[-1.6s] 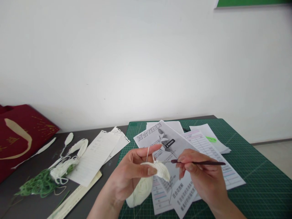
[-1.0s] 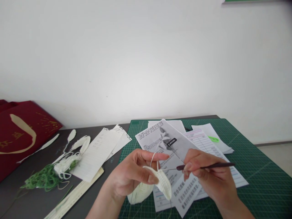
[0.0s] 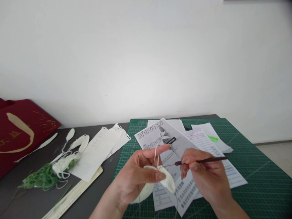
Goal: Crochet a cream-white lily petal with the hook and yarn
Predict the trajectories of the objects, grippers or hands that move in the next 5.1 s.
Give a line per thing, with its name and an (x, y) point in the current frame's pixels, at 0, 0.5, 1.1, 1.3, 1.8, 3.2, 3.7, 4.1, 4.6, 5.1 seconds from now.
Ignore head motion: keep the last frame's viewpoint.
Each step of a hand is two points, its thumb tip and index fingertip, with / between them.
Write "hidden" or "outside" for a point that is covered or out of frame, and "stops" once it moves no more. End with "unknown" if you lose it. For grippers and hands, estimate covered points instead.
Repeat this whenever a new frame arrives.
dark-handled crochet hook: (196, 161) (196, 164) (183, 152) (186, 152) (184, 181) (190, 154) (186, 151) (194, 160) (189, 154) (198, 155)
cream-white crocheted petal: (166, 178) (163, 190) (161, 165) (162, 159) (161, 156) (166, 175) (166, 162) (160, 159) (170, 169) (172, 177)
left hand: (167, 178)/(168, 148) (164, 191)/(173, 156) (168, 167)/(169, 146) (168, 160)/(168, 144) (167, 154)/(159, 134) (168, 178)/(168, 149) (171, 164)/(163, 138) (168, 158)/(157, 136) (171, 169)/(166, 142) (174, 178)/(167, 147)
right hand: (191, 165)/(187, 162) (194, 169)/(190, 167) (183, 149)/(178, 150) (183, 150)/(178, 148) (178, 175)/(170, 165) (189, 150)/(185, 152) (185, 147)/(180, 149) (183, 160)/(179, 155) (187, 153)/(183, 155) (198, 154)/(192, 159)

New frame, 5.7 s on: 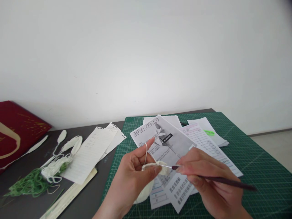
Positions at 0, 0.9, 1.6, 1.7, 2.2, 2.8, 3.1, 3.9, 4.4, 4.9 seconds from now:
dark-handled crochet hook: (201, 176) (170, 179) (168, 178) (169, 178) (200, 175) (181, 148) (185, 155) (193, 154) (193, 154) (182, 147)
cream-white crocheted petal: (159, 167) (152, 152) (154, 153) (154, 152) (156, 156) (158, 157) (156, 151) (158, 164) (157, 178) (155, 155)
left hand: (165, 166)/(158, 141) (153, 153)/(147, 136) (154, 152)/(149, 137) (154, 154)/(153, 150) (161, 157)/(157, 139) (161, 156)/(152, 133) (161, 153)/(155, 143) (154, 167)/(157, 139) (151, 180)/(160, 145) (158, 158)/(157, 136)
right hand: (187, 177)/(180, 174) (173, 185)/(160, 175) (171, 182)/(159, 175) (171, 183)/(159, 174) (186, 172)/(178, 170) (179, 143)/(174, 145) (176, 157)/(172, 150) (187, 159)/(183, 153) (190, 154)/(185, 153) (179, 146)/(175, 143)

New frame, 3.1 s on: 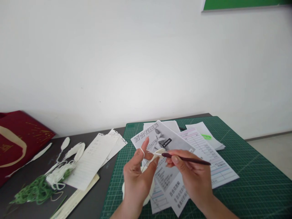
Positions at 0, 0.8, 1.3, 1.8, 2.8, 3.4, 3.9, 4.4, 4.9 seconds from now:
dark-handled crochet hook: (181, 158) (187, 157) (188, 157) (179, 151) (185, 155) (186, 156) (178, 151) (178, 177) (182, 154)
cream-white crocheted petal: (156, 155) (158, 166) (157, 179) (155, 159) (158, 168) (155, 185) (158, 163) (156, 162) (163, 179)
left hand: (160, 156)/(155, 148) (154, 169)/(157, 144) (151, 181)/(159, 150) (157, 161)/(156, 141) (151, 170)/(156, 143) (150, 182)/(158, 153) (161, 164)/(158, 143) (160, 165)/(154, 140) (159, 181)/(163, 150)
right hand: (173, 160)/(169, 154) (183, 161)/(179, 156) (185, 157)/(181, 156) (176, 150)/(172, 148) (183, 157)/(180, 154) (184, 156)/(181, 155) (176, 149)/(172, 148) (173, 174)/(164, 167) (181, 152)/(177, 156)

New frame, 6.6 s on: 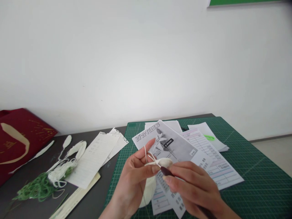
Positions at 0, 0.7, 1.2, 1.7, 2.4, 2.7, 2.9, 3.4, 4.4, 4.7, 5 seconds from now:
dark-handled crochet hook: (180, 187) (199, 186) (187, 153) (185, 176) (193, 162) (195, 163) (190, 158) (183, 153) (192, 160) (194, 161) (177, 153)
cream-white crocheted petal: (162, 162) (159, 163) (163, 168) (159, 156) (160, 173) (158, 181) (160, 179) (153, 162) (159, 175) (155, 184) (160, 168)
left hand: (160, 166)/(154, 141) (163, 164)/(160, 149) (165, 170)/(161, 144) (162, 159)/(153, 141) (155, 174)/(159, 148) (150, 182)/(160, 153) (157, 183)/(161, 155) (158, 162)/(160, 143) (152, 177)/(159, 144) (147, 183)/(161, 148) (163, 172)/(162, 149)
right hand: (177, 186)/(164, 183) (186, 181)/(177, 179) (187, 151)/(182, 155) (176, 170)/(170, 164) (187, 164)/(184, 162) (190, 166)/(185, 165) (189, 157)/(184, 158) (179, 153)/(176, 149) (189, 162)/(186, 159) (191, 162)/(187, 161) (177, 149)/(173, 150)

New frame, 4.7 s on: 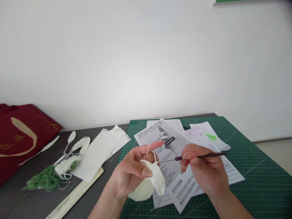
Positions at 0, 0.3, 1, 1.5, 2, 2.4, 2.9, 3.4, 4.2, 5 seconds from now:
dark-handled crochet hook: (195, 157) (179, 150) (177, 174) (182, 153) (190, 157) (197, 157) (204, 165) (176, 181) (176, 178) (184, 149)
cream-white crocheted petal: (157, 178) (161, 163) (156, 159) (167, 171) (168, 180) (169, 180) (166, 173) (155, 160) (153, 157) (160, 160)
left hand: (149, 176)/(163, 144) (164, 167)/(164, 145) (163, 158)/(161, 149) (164, 173)/(166, 143) (166, 183)/(169, 150) (166, 183)/(169, 150) (166, 174)/(166, 147) (160, 160)/(162, 159) (160, 156)/(156, 138) (162, 163)/(164, 144)
right hand: (192, 158)/(189, 157) (179, 146)/(175, 146) (174, 171)/(165, 161) (181, 151)/(177, 153) (191, 155)/(186, 159) (198, 159)/(191, 162) (193, 168)/(187, 168) (174, 182)/(165, 175) (178, 182)/(164, 175) (185, 145)/(180, 147)

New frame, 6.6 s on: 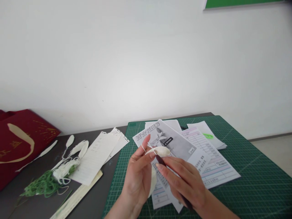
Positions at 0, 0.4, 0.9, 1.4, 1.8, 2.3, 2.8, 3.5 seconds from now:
dark-handled crochet hook: (172, 178) (179, 158) (185, 158) (177, 151) (176, 150) (173, 160) (174, 157) (175, 150)
cream-white crocheted petal: (160, 151) (156, 158) (155, 168) (155, 165) (159, 159) (169, 183) (165, 179) (160, 159)
left hand: (155, 151)/(150, 136) (154, 157)/(151, 141) (151, 167)/(152, 148) (156, 167)/(158, 152) (161, 161)/(161, 147) (158, 180)/(159, 182) (154, 191)/(166, 156) (159, 156)/(147, 135)
right hand: (172, 177)/(160, 168) (173, 160)/(171, 156) (181, 161)/(178, 158) (177, 148)/(173, 148) (175, 147)/(171, 147) (171, 152)/(170, 161) (172, 149)/(170, 158) (174, 147)/(170, 147)

